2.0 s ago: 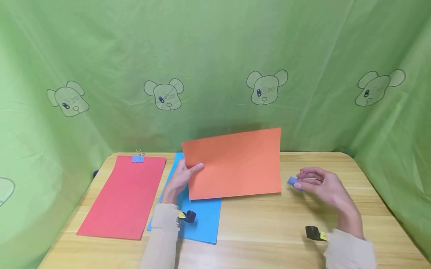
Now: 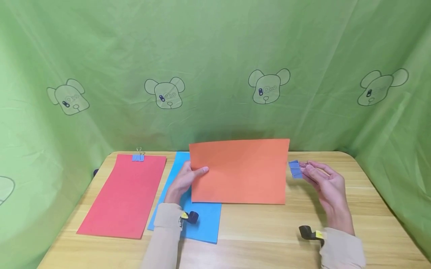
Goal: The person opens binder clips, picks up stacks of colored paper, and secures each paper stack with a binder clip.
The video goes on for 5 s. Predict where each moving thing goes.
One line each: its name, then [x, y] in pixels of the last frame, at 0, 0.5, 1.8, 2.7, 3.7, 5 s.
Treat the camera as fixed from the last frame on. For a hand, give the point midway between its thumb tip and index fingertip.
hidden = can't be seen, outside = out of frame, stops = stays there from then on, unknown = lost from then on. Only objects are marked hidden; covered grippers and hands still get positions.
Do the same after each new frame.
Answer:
orange paper stack: [240, 172] [241, 173] [244, 170] [247, 169] [260, 202] [262, 214]
blue binder clip: [296, 170] [293, 170] [291, 165] [292, 164] [295, 175] [286, 179]
left hand: [220, 166] [221, 167] [223, 165] [225, 167] [231, 178] [248, 195]
right hand: [316, 166] [314, 165] [311, 162] [312, 161] [310, 166] [304, 170]

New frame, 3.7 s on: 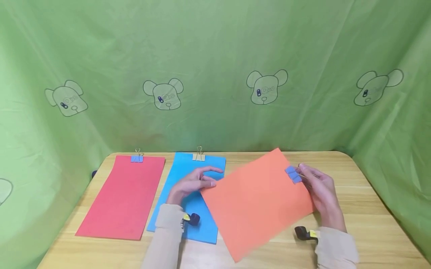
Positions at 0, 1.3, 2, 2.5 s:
orange paper stack: [259, 202] [261, 214] [260, 202] [261, 201]
blue binder clip: [294, 175] [285, 178] [268, 161] [260, 159]
left hand: [230, 178] [247, 195] [242, 189] [243, 194]

